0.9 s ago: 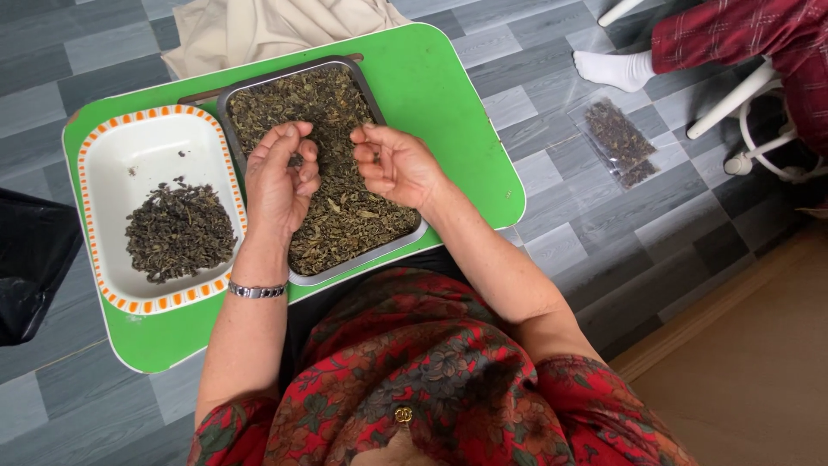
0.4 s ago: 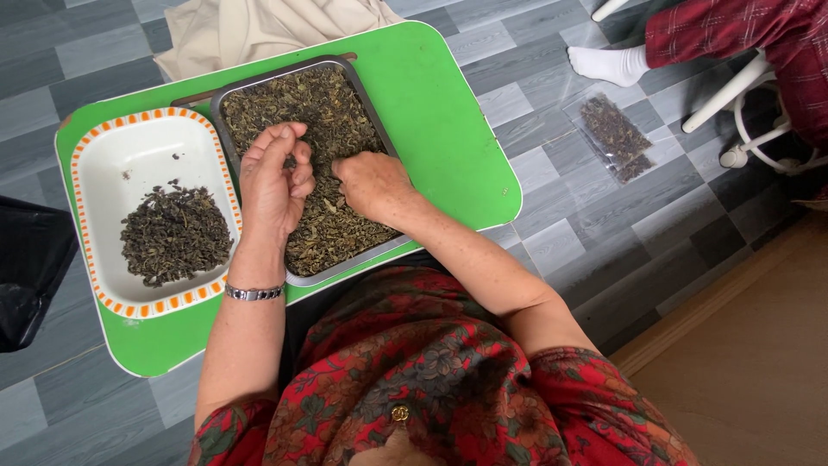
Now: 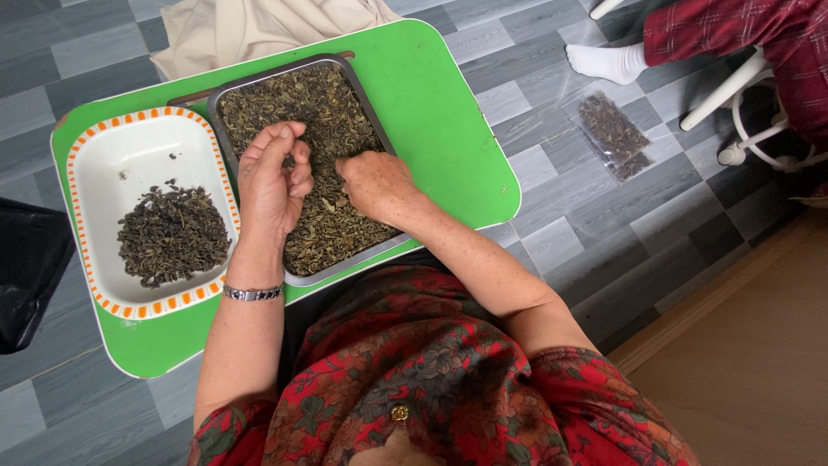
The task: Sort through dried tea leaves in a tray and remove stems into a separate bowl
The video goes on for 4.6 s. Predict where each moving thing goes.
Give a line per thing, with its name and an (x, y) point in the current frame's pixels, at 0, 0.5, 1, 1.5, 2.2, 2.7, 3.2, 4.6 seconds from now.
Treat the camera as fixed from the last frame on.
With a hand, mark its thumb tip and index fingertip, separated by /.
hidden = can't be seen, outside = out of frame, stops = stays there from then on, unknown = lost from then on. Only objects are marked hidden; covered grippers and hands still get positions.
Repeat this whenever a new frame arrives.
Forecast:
handful of dark tea stems: (288, 163) (289, 160) (288, 162) (289, 162) hidden hidden hidden (101, 207)
left hand: (288, 130)/(300, 125) (289, 129)/(301, 127) (287, 128)/(300, 126) (288, 128)/(300, 126) (349, 156)/(342, 148) (297, 131)/(309, 144) (288, 137)/(303, 150) (52, 164)/(80, 151)
right hand: (347, 184)/(346, 182) (345, 184)/(346, 181) (345, 170)/(340, 172) (346, 157)/(345, 160) (348, 141)/(353, 153) (364, 93)/(350, 112) (277, 134)/(268, 148) (382, 171)/(381, 141)

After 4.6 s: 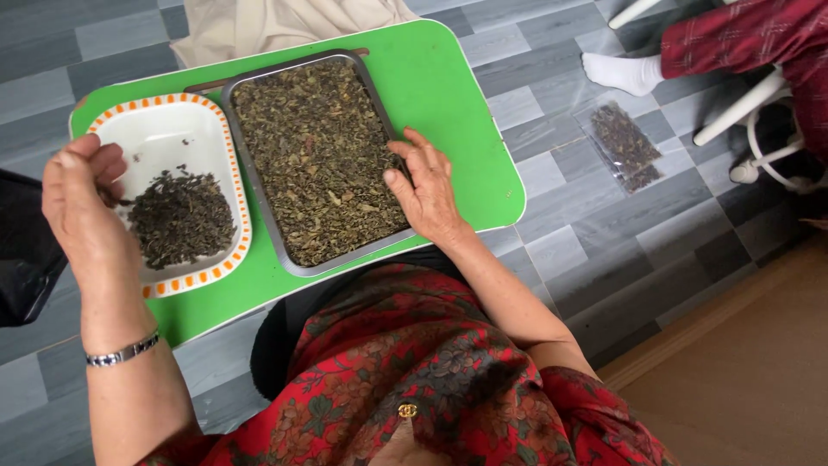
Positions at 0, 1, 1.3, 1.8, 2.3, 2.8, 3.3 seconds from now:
left hand: (67, 156)/(95, 144) (315, 229)/(281, 187) (317, 242)/(284, 207) (328, 250)/(301, 218) (329, 250)/(303, 221) (326, 249)/(302, 223) (308, 257)/(300, 244)
right hand: (390, 175)/(390, 145) (384, 184)/(387, 161) (387, 187)/(386, 168) (391, 183)/(386, 174) (392, 182)/(387, 175) (393, 182)/(387, 177) (412, 183)/(400, 188)

